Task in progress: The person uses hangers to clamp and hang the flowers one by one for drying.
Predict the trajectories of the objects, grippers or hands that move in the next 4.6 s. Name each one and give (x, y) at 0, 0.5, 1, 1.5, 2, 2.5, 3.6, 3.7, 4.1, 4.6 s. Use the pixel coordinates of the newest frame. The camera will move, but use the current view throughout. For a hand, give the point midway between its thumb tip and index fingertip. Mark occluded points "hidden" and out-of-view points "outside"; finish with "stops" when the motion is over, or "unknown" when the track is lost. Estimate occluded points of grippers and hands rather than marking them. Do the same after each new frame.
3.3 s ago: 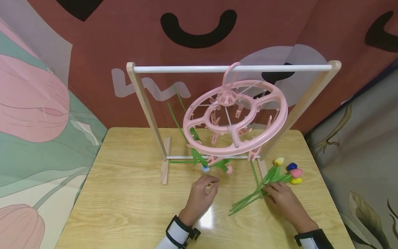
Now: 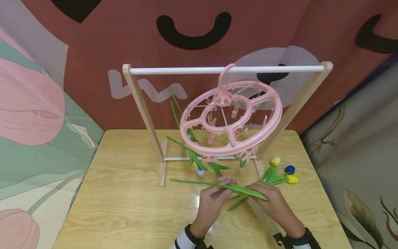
pink round clip hanger: (231, 118) (231, 118) (231, 118) (231, 117) (230, 118) (226, 120) (222, 120) stops
bright pink tulip: (236, 188) (233, 186) (231, 189) (231, 189) (232, 189) (232, 188) (223, 175) (223, 175) (222, 173) (223, 172)
left hand: (234, 187) (235, 187) (232, 188) (234, 188) (237, 187) (237, 188) (227, 175) stops
right hand: (248, 193) (246, 193) (280, 145) (269, 117) (265, 124) (257, 146) (235, 170) (235, 170) (235, 168) (239, 166)

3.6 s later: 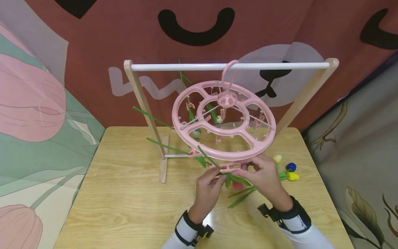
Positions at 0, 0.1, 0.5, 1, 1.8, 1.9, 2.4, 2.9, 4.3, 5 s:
bright pink tulip: (225, 173) (225, 173) (224, 171) (226, 170) (246, 159) stops
dark blue tulip: (281, 174) (281, 174) (281, 174) (281, 174) (281, 174) (281, 174) (281, 174) (267, 181) (270, 180) (255, 182)
left hand: (229, 173) (229, 172) (228, 171) (228, 170) (225, 168) (225, 168) (223, 177) (228, 191) (233, 187) (222, 185)
right hand: (237, 167) (236, 167) (236, 166) (240, 164) (264, 157) (268, 158) (278, 163) (273, 181) (260, 183) (263, 183)

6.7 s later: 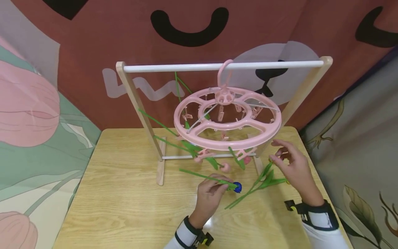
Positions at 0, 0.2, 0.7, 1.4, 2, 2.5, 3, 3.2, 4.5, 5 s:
pink round clip hanger: (228, 116) (228, 116) (228, 116) (229, 120) (224, 122) (219, 121) (217, 120) (216, 119) (223, 119) (223, 119)
dark blue tulip: (219, 181) (220, 182) (219, 184) (218, 185) (215, 184) (218, 179) (222, 177) (222, 177) (233, 167) (233, 167)
left hand: (231, 184) (232, 185) (231, 187) (228, 188) (224, 187) (226, 183) (227, 179) (227, 178) (219, 172) (217, 177)
right hand: (273, 150) (273, 133) (266, 124) (268, 146) (258, 171) (241, 177) (234, 176) (234, 175) (265, 175) (272, 178)

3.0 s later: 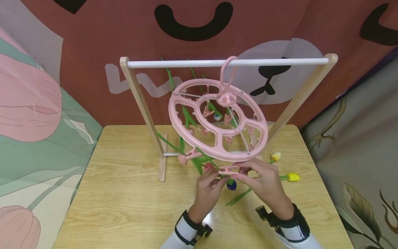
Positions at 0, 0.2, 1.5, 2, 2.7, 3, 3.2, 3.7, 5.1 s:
dark blue tulip: (224, 174) (225, 174) (236, 164) stops
cream-yellow tulip: (270, 164) (270, 164) (270, 164) (270, 164) (261, 176) (260, 175) (260, 174) (252, 176) (222, 184)
left hand: (229, 176) (229, 175) (221, 170) (219, 174) (227, 191) (230, 189) (230, 187) (227, 184) (226, 188)
right hand: (236, 173) (236, 172) (266, 173) (273, 176) (265, 171) (267, 169) (269, 168) (259, 177) (238, 192)

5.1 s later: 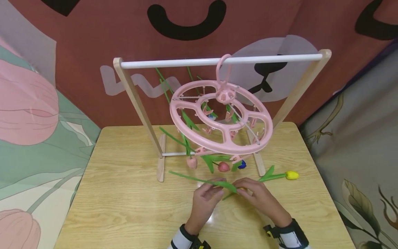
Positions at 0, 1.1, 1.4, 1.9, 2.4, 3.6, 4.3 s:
pink round clip hanger: (221, 116) (221, 115) (222, 116) (224, 119) (218, 121) (213, 119) (215, 115)
cream-yellow tulip: (218, 183) (220, 188) (223, 189) (226, 193) (223, 187) (222, 175) (214, 167)
left hand: (224, 187) (223, 189) (225, 189) (230, 194) (229, 190) (225, 175) (216, 168)
right hand: (236, 191) (262, 136) (258, 135) (260, 149) (249, 167) (230, 172) (251, 169)

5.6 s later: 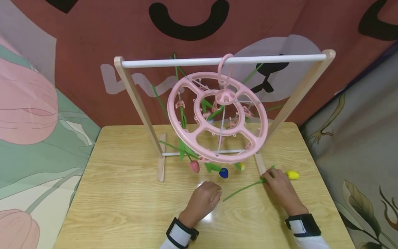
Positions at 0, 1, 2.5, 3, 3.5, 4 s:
bright yellow tulip: (264, 181) (247, 183) (220, 176) (223, 183) (222, 181) (225, 177)
left hand: (223, 192) (227, 186) (231, 181) stops
right hand: (265, 181) (249, 184) (239, 186) (262, 142) (253, 138) (251, 151)

